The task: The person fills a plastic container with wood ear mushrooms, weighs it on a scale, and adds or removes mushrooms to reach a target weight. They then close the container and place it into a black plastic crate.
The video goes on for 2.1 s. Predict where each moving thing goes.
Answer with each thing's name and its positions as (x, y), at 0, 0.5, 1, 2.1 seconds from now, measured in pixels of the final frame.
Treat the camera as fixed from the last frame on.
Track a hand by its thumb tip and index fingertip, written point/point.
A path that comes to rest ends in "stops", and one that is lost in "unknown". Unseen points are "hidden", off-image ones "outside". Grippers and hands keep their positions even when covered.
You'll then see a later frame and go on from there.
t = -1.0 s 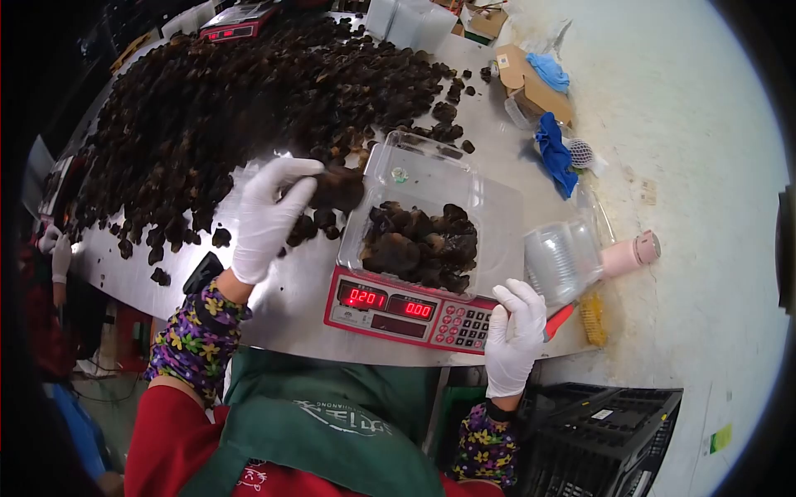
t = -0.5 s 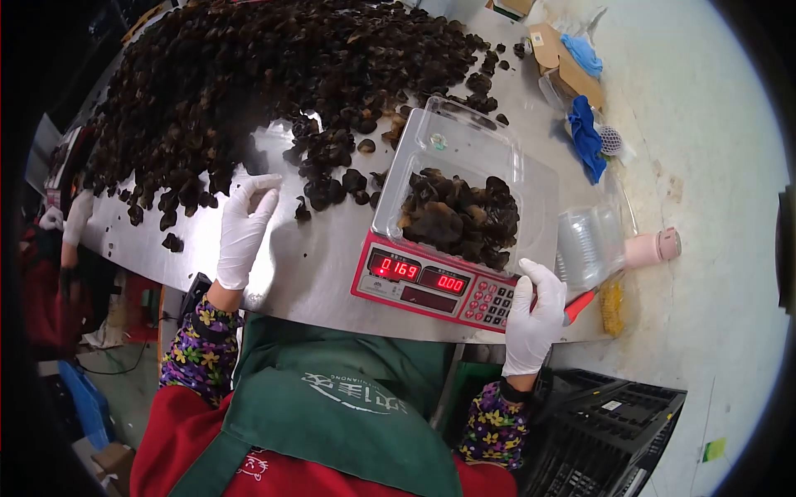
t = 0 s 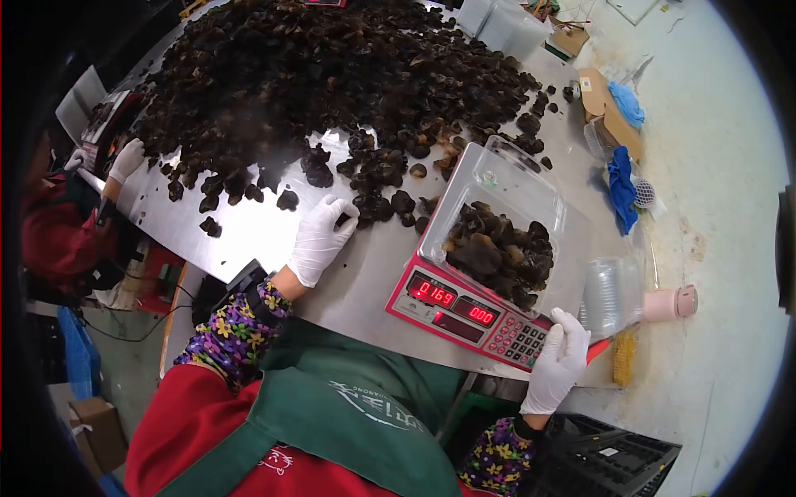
left hand: (352, 222)/(354, 212) (362, 220)/(368, 186) (490, 240)/(521, 213) (439, 238)/(447, 232)
right hand: (556, 327)/(555, 314) (562, 329)/(562, 316) (573, 322)/(575, 308) (542, 304)/(562, 282)

